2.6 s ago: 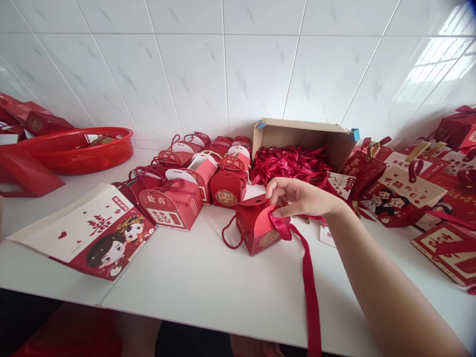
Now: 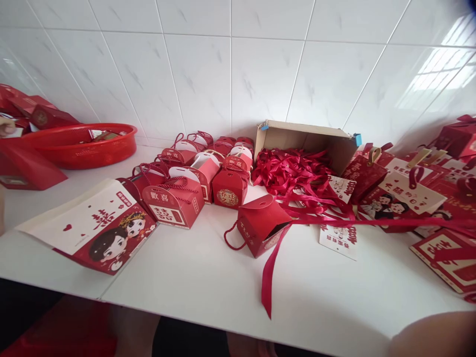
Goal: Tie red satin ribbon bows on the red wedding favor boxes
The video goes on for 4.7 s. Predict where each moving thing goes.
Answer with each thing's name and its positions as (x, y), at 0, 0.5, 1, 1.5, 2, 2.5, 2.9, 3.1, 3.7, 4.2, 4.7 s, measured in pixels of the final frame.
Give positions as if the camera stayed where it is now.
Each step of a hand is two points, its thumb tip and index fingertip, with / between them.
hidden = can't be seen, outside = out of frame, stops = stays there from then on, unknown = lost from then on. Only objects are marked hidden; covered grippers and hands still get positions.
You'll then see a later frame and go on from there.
red favor box with rope handle: (262, 226) (262, 226) (257, 226) (266, 225) (274, 231) (274, 234) (275, 235) (276, 238) (280, 236) stops
red satin ribbon: hidden hidden (342, 216) (325, 207) (301, 240) (301, 244) (302, 245) (305, 246) (291, 218) (293, 214) (298, 225)

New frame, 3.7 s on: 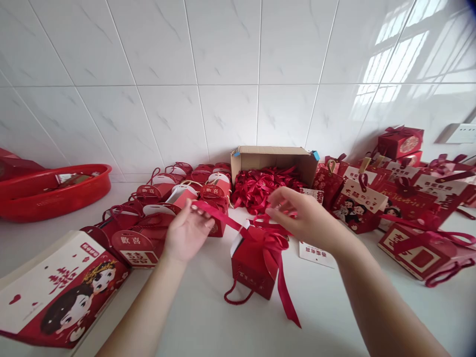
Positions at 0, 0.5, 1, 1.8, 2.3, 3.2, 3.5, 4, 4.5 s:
red satin ribbon: (266, 241) (266, 237) (276, 246) (279, 242) (275, 249) (264, 239) (261, 233) (264, 225) (260, 227)
left hand: (192, 197)/(193, 211) (186, 198)/(187, 211) (229, 225)/(222, 223) (229, 229)/(219, 242) (233, 243)/(228, 258) (218, 197)/(223, 191) (234, 168)/(232, 177) (227, 161)/(221, 181) (238, 154)/(243, 170)
right hand: (269, 215)/(270, 212) (299, 267)/(304, 281) (325, 253)/(333, 265) (337, 241)/(356, 262) (309, 275)/(291, 275) (323, 225)/(316, 212) (306, 216)/(294, 191) (295, 169)/(291, 181) (315, 142)/(289, 157)

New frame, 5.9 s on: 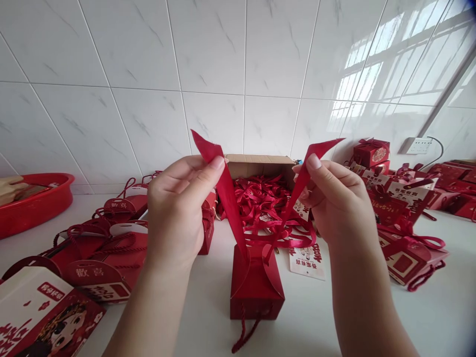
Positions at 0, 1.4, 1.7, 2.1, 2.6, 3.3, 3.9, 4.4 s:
red satin ribbon: (255, 251) (271, 242) (266, 211) (262, 208) (260, 210) (248, 207) (260, 206) (266, 249)
left hand: (222, 162)/(226, 166) (227, 161)/(235, 169) (268, 189)/(265, 196) (270, 192)/(255, 179) (269, 196)/(256, 196) (249, 181)/(252, 192) (246, 189)/(245, 178) (179, 239)/(169, 254)
right hand: (309, 159)/(297, 173) (306, 156)/(295, 174) (262, 188)/(263, 195) (262, 196)/(253, 197) (267, 196)/(250, 197) (260, 207)/(256, 220) (281, 193)/(263, 190) (332, 240)/(339, 260)

